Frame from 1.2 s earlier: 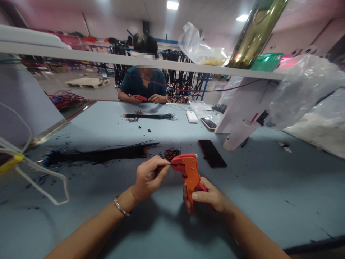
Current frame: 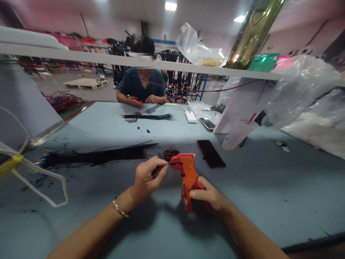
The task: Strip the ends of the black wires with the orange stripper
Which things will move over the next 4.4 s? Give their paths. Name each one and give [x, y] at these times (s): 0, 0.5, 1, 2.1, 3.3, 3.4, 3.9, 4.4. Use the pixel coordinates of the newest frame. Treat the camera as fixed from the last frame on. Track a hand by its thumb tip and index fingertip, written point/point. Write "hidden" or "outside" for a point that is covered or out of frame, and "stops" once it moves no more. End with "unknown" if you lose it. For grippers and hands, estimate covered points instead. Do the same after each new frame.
orange and red wire stripper: [190, 176] [188, 176] [188, 176] [183, 174] [187, 170] [187, 168] [175, 181] [175, 174]
thin black wire: [167, 164] [166, 165] [165, 164] [164, 161] [162, 160] [162, 160] [157, 164] [157, 162]
left hand: [166, 166]/[168, 168] [167, 166]/[168, 168] [166, 165]/[167, 168] [165, 163]/[169, 164] [163, 162]/[162, 167] [163, 162]/[162, 167] [171, 170]/[167, 167] [175, 173]/[174, 173]
right hand: [191, 195]/[186, 200] [190, 196]/[185, 201] [187, 194]/[185, 199] [180, 185]/[185, 195] [184, 185]/[184, 188] [185, 184]/[187, 185] [186, 185]/[183, 172] [185, 181]/[184, 169]

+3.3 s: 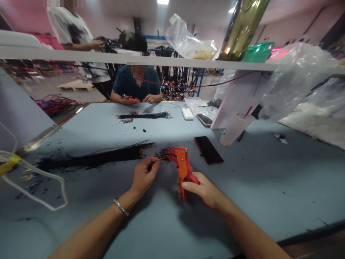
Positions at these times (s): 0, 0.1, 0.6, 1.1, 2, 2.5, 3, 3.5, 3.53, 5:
orange and red wire stripper: [184, 168] [184, 166] [172, 180] [172, 174] [169, 167] [174, 163] [190, 163] [182, 173] stops
thin black wire: [158, 160] [158, 160] [153, 165] [153, 163] [154, 164] [159, 160] [157, 159] [152, 155] [153, 155] [161, 162]
left hand: [159, 162]/[159, 167] [159, 162]/[159, 166] [167, 169]/[164, 167] [172, 173]/[171, 172] [169, 168]/[164, 171] [164, 163]/[164, 167] [160, 160]/[160, 164] [152, 157]/[153, 158] [153, 157]/[153, 158] [162, 164]/[165, 166]
right hand: [181, 184]/[181, 187] [182, 183]/[184, 184] [184, 184]/[181, 171] [182, 180]/[181, 167] [178, 176]/[180, 173] [176, 174]/[178, 173] [192, 172]/[183, 170] [184, 178]/[175, 183] [183, 180]/[174, 184] [182, 197]/[175, 194]

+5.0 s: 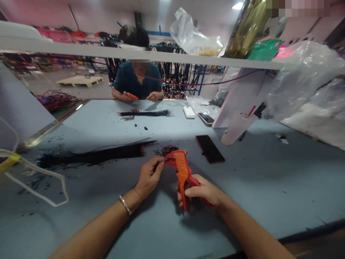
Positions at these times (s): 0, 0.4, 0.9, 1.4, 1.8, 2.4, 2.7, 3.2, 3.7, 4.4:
right hand: [184, 195]/[177, 191] [186, 196]/[180, 192] [187, 197]/[182, 191] [188, 198]/[183, 192] [186, 198]/[183, 194] [180, 194]/[182, 197] [178, 194]/[182, 197] [177, 191]/[183, 198] [181, 185]/[181, 189] [182, 188]/[178, 187]

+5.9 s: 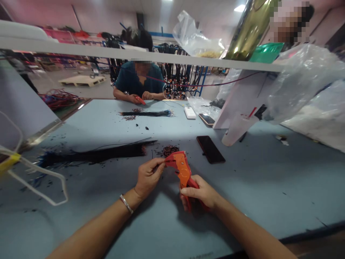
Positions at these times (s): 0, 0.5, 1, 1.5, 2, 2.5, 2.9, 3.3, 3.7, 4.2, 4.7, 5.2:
orange and red wire stripper: [184, 173] [188, 166] [190, 164] [175, 175] [174, 174] [174, 168] [171, 165] [176, 161] [197, 157] [187, 167] [185, 170] [184, 172]
thin black wire: [163, 162] [162, 158] [162, 157] [159, 159] [158, 162] [159, 159] [158, 161] [163, 160] [161, 155] [164, 157] [164, 158] [164, 159]
left hand: [165, 163]/[168, 163] [163, 161]/[166, 161] [163, 159]/[164, 161] [169, 164]/[167, 166] [175, 174]/[175, 172] [175, 170]/[172, 175] [172, 164]/[168, 171] [171, 162]/[168, 167] [160, 155]/[163, 157] [163, 158]/[164, 160] [163, 158]/[165, 162] [164, 160]/[166, 163]
right hand: [181, 192]/[183, 195] [184, 181]/[182, 183] [185, 181]/[184, 180] [188, 181]/[183, 167] [188, 179]/[184, 165] [185, 176]/[184, 171] [181, 173]/[182, 171] [180, 170]/[183, 171] [193, 169]/[189, 169] [189, 182]/[181, 183] [188, 187]/[180, 187] [187, 190]/[180, 190]

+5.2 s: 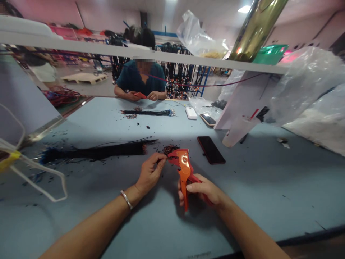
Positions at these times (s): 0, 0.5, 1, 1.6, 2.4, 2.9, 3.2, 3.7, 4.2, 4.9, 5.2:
right hand: [187, 189]/[180, 189] [186, 190]/[179, 190] [184, 192]/[179, 192] [185, 194]/[182, 194] [187, 194]/[182, 194] [188, 193]/[185, 193] [189, 193]/[186, 193] [189, 194]/[186, 194] [184, 192]/[186, 195] [180, 190]/[184, 194] [179, 188]/[186, 198]

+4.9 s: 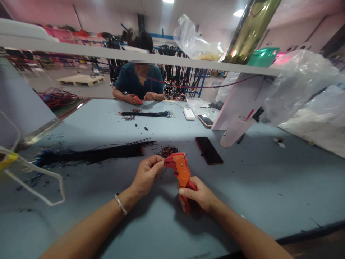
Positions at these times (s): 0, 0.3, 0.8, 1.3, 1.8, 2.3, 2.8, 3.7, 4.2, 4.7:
thin black wire: [163, 161] [163, 161] [161, 160] [162, 160] [160, 159] [151, 158] [157, 163] [160, 163] stops
left hand: [165, 161]/[164, 166] [165, 161]/[163, 167] [161, 161]/[160, 166] [162, 161]/[160, 166] [160, 159]/[162, 161] [167, 174]/[172, 173] [161, 167]/[163, 167] [162, 164]/[164, 164] stops
right hand: [178, 191]/[182, 195] [177, 189]/[185, 199] [181, 186]/[177, 186] [181, 186]/[177, 183] stops

